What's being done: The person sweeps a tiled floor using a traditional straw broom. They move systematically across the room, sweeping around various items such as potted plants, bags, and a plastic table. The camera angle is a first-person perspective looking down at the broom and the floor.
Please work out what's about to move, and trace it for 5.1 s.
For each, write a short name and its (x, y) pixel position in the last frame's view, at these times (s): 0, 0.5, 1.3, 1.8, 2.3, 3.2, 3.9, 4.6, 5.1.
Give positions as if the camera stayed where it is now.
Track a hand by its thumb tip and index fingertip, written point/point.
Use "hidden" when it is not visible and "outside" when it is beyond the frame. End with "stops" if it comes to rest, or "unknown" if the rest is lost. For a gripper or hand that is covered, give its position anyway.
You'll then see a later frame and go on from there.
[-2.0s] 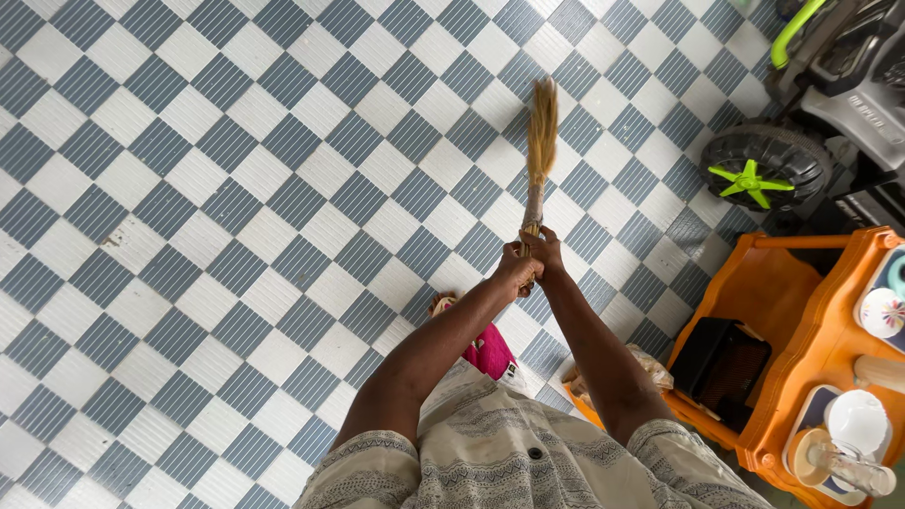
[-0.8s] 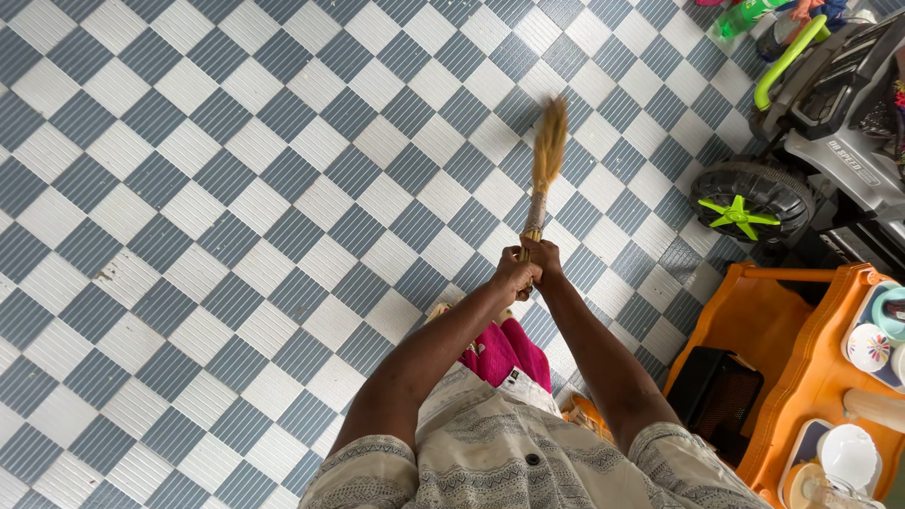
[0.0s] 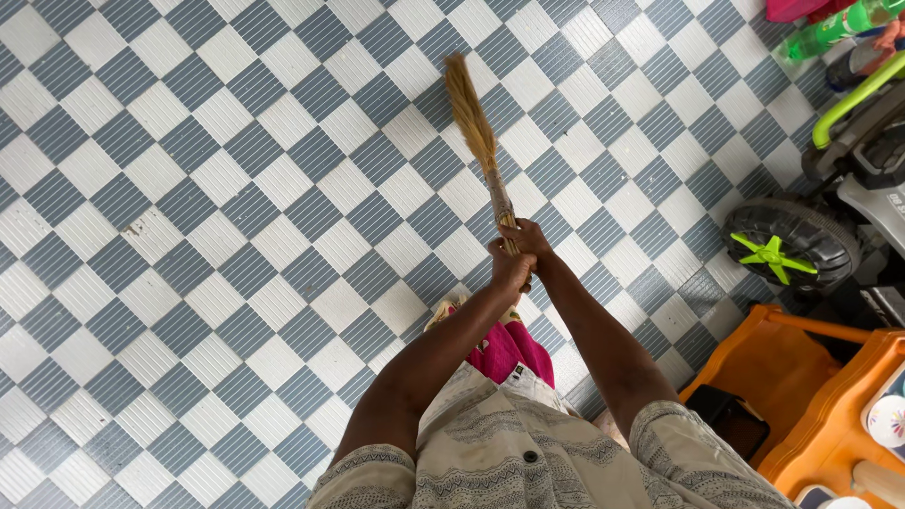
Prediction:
straw broom: (486, 160) (566, 148) (521, 122) (597, 140) (552, 112) (538, 112) (453, 152) (438, 237) (395, 245)
left hand: (534, 263)/(508, 242) (569, 254)/(549, 226) (577, 223)/(543, 204) (599, 233)/(577, 211) (580, 196)/(552, 183) (580, 199)/(549, 188) (529, 238)/(491, 226) (486, 300)/(467, 293) (462, 328)/(432, 309)
right hand: (499, 228)/(503, 231) (549, 209)/(547, 215) (535, 192)/(536, 191) (577, 193)/(574, 197) (547, 169)/(548, 174) (544, 174)/(545, 174) (486, 212)/(486, 201) (450, 280)/(452, 281) (422, 295)/(427, 283)

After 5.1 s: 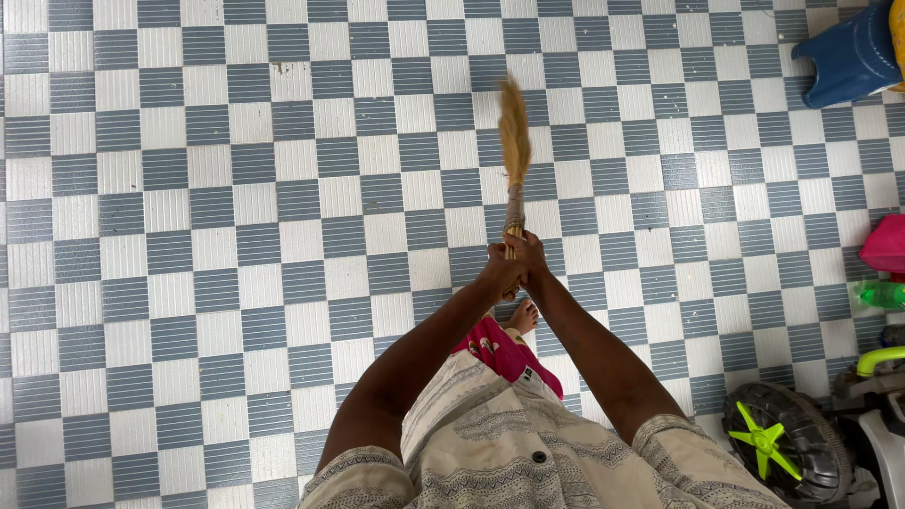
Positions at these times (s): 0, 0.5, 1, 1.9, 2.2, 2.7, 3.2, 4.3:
straw broom: (516, 178) (534, 237) (497, 196) (505, 178) (528, 143) (552, 157) (555, 150) (589, 221)
left hand: (525, 274)/(502, 251) (522, 303)/(503, 285) (498, 276)/(483, 258) (513, 243)/(493, 226) (548, 222)/(522, 207) (573, 227)/(546, 218) (581, 242)/(547, 225) (670, 277)/(625, 274)
right hand: (505, 232)/(510, 230) (506, 268)/(507, 272) (478, 240)/(478, 244) (486, 213)/(484, 221) (518, 192)/(518, 195) (544, 203)/(544, 206) (549, 210)/(547, 206) (609, 269)/(600, 261)

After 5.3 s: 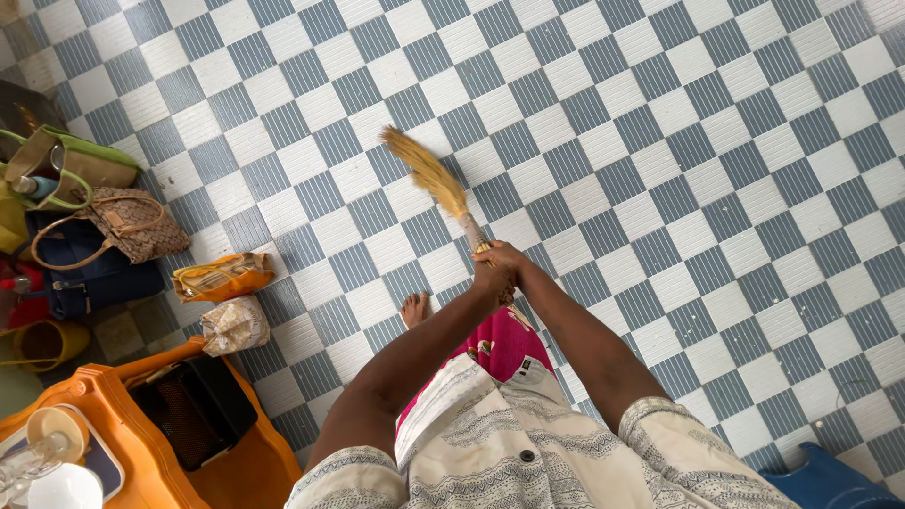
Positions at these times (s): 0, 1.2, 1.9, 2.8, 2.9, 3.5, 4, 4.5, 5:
straw broom: (460, 209) (491, 229) (583, 183) (490, 157) (505, 147) (426, 115) (414, 113) (412, 79) (347, 115)
left hand: (511, 267)/(490, 256) (557, 285)/(530, 273) (592, 274)/(575, 253) (531, 227)/(517, 212) (533, 220)/(528, 211) (484, 198)/(452, 184) (454, 181)/(431, 175) (435, 171)/(408, 155) (399, 170)/(381, 169)
right hand: (468, 257)/(476, 243) (510, 275)/(511, 266) (566, 234)/(568, 231) (496, 198)/(496, 201) (503, 189)/(501, 193) (449, 175)/(454, 164) (426, 155)/(428, 154) (413, 142)/(434, 134) (368, 159)/(374, 155)

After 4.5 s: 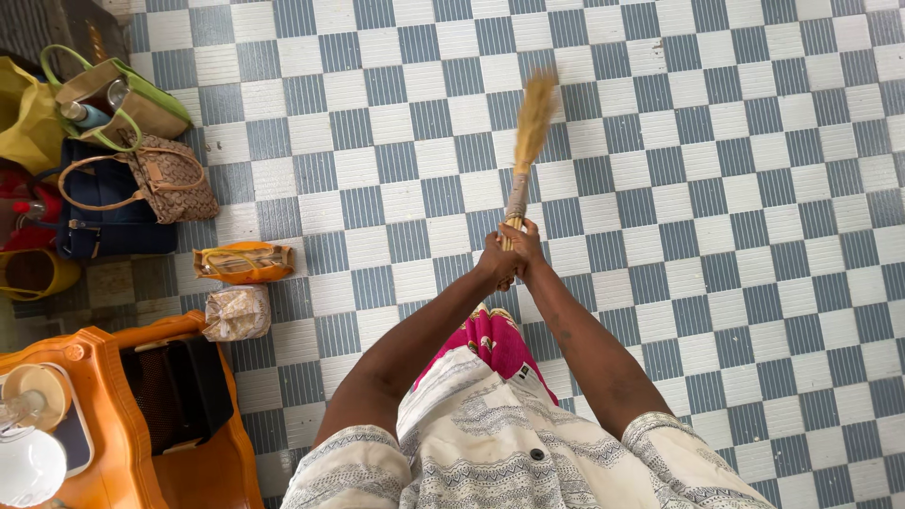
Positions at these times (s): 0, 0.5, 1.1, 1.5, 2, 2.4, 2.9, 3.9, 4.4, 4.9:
straw broom: (522, 168) (446, 178) (500, 154) (437, 151) (484, 127) (508, 74) (466, 78) (522, 26) (503, 41) outside
left hand: (520, 266)/(492, 235) (483, 251)/(460, 237) (494, 244)/(487, 219) (469, 229)/(449, 216) (495, 200)/(490, 190) (513, 171)/(499, 153) (513, 142)/(495, 132) (550, 112)/(522, 101) (540, 101)/(513, 100) (527, 74)/(515, 67)
right hand: (501, 223)/(518, 217) (452, 225)/(455, 219) (479, 210)/(496, 201) (442, 207)/(449, 198) (473, 176)/(477, 174) (491, 148)/(508, 141) (478, 132)/(482, 128) (517, 98)/(528, 94) (508, 91)/(516, 92) (510, 56)/(526, 58)

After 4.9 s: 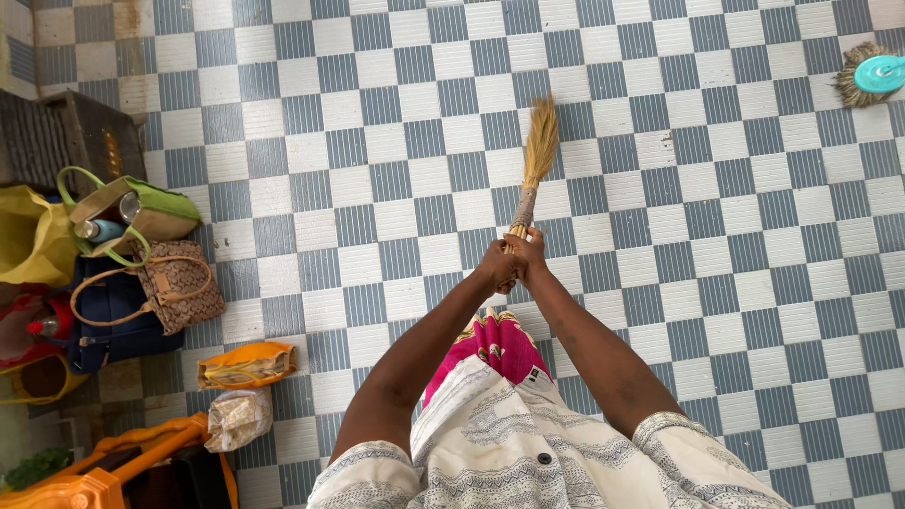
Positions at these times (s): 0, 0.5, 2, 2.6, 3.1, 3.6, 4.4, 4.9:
straw broom: (532, 181) (429, 153) (430, 110) (513, 24) (455, 36) (522, 7) outside outside
left hand: (521, 270)/(510, 248) (470, 228)/(444, 216) (455, 171)/(438, 166) (512, 100)/(504, 98) (488, 78)/(484, 84) (520, 64)/(514, 64) (458, 30)/(452, 33) (468, 10)/(465, 12)
right hand: (507, 233)/(523, 225) (442, 207)/(453, 196) (430, 153)/(437, 153) (489, 77)/(493, 82) (457, 76)/(460, 81) (499, 53)/(503, 58) (434, 25)/(435, 31) (461, 6)/(463, 11)

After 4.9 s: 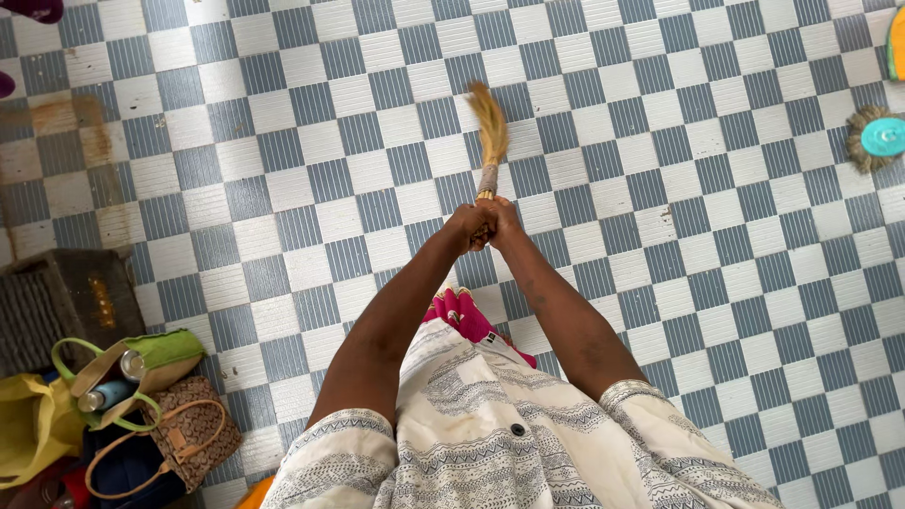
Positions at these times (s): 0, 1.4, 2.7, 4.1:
straw broom: (492, 161) (456, 139) (446, 50) (482, 8)
left hand: (493, 225)/(487, 219) (447, 205)/(441, 200) (448, 117)/(445, 116) (480, 71)/(467, 69)
right hand: (479, 201)/(480, 199) (437, 179)/(449, 172) (435, 105)/(443, 104) (465, 66)/(459, 79)

